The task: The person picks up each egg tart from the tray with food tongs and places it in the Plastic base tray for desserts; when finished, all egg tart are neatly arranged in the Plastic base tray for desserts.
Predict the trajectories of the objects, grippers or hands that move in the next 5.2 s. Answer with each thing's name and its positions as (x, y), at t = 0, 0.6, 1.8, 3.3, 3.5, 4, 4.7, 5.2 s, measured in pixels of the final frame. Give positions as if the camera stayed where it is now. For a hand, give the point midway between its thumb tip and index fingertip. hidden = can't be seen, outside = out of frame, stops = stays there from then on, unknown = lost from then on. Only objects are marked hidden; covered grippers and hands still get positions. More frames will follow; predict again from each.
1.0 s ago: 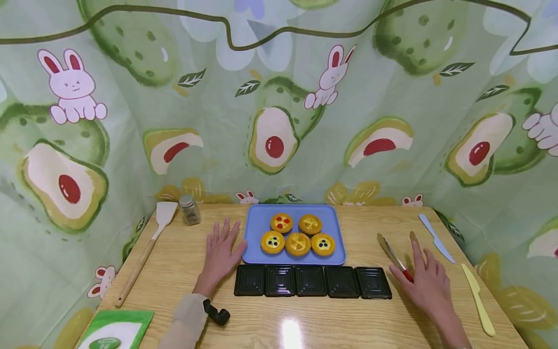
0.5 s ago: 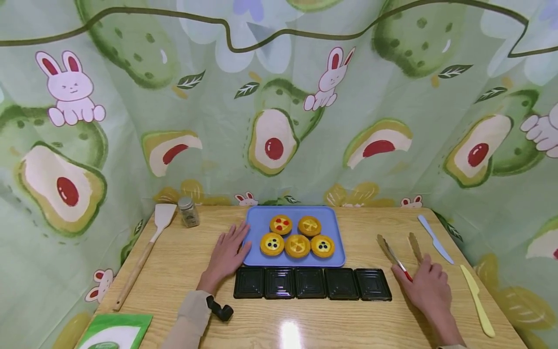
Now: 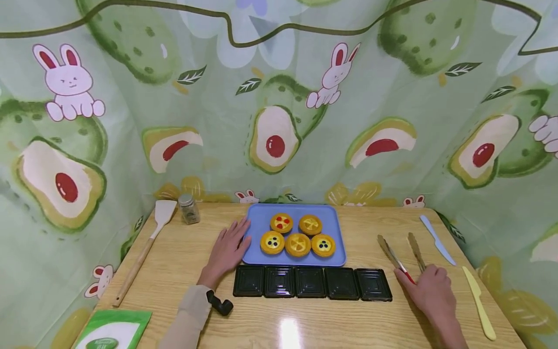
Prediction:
metal food tongs with red handles: (410, 265) (404, 257) (374, 229) (347, 251) stops
right hand: (407, 273) (400, 268) (376, 237) (354, 262) stops

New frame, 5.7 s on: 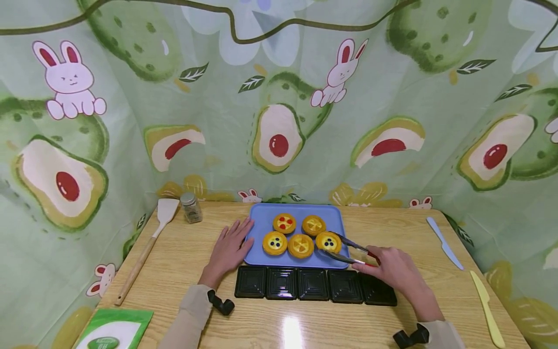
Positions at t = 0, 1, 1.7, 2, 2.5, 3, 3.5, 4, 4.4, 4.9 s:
metal food tongs with red handles: (352, 253) (342, 256) (313, 259) (301, 262) (279, 274) (279, 278) (279, 278) (279, 279) (279, 278) (282, 273)
egg tart with three blueberries: (329, 243) (317, 247) (286, 254) (273, 257) (249, 273) (250, 276) stops
right hand: (363, 264) (353, 265) (323, 267) (312, 268) (289, 278) (289, 281) (289, 283) (289, 283) (289, 283) (289, 277)

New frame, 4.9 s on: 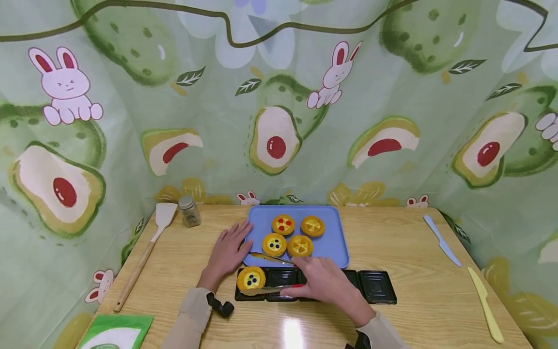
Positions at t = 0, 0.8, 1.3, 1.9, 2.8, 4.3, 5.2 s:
metal food tongs with red handles: (282, 274) (300, 265) (315, 250) (326, 239) (338, 236) (332, 243) (332, 242)
right hand: (289, 277) (306, 268) (323, 259) (332, 250) (342, 243) (335, 249) (338, 250)

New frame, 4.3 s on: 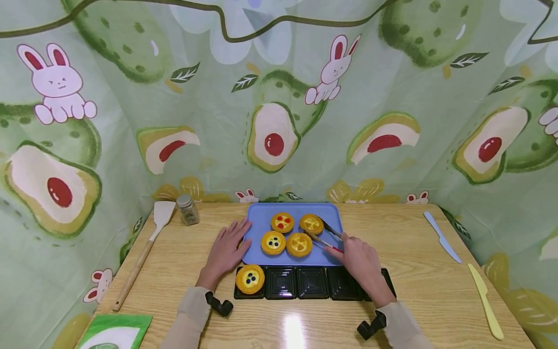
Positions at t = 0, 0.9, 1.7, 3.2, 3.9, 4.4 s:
metal food tongs with red handles: (331, 240) (332, 240) (336, 232) (325, 247) (316, 264) (310, 277)
egg tart with yellow fruit pieces: (311, 224) (312, 225) (316, 218) (299, 236) (287, 259) (280, 275)
right hand: (334, 247) (337, 247) (341, 240) (332, 252) (320, 268) (321, 282)

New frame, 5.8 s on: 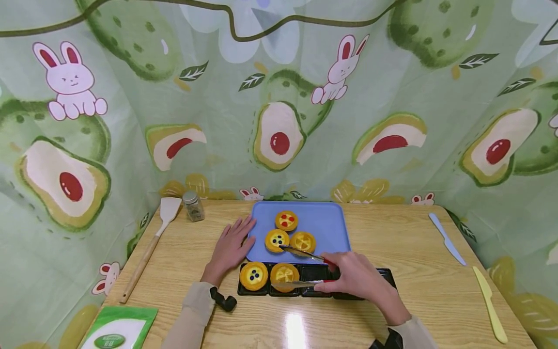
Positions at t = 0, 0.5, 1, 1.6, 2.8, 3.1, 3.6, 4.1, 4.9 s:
metal food tongs with red handles: (315, 270) (316, 252) (323, 250) (324, 252) (325, 252) (326, 252) (330, 251) (332, 248) (337, 254)
right hand: (322, 277) (323, 261) (329, 253) (331, 255) (331, 256) (333, 258) (336, 255) (337, 252) (343, 259)

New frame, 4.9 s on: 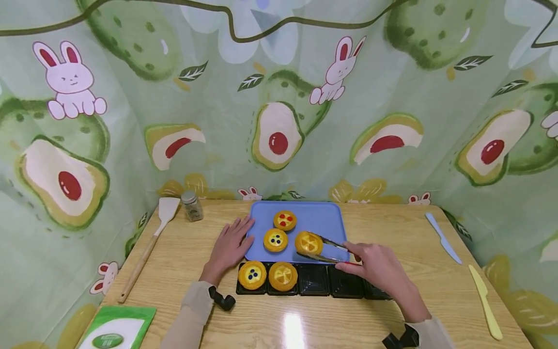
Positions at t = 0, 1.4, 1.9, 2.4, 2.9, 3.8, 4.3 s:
metal food tongs with red handles: (335, 253) (342, 276) (343, 284) (342, 284) (339, 276) (328, 241) (323, 233)
egg tart with yellow fruit pieces: (309, 244) (313, 268) (313, 277) stops
right hand: (341, 258) (346, 280) (346, 287) (350, 290) (345, 282) (337, 252) (331, 238)

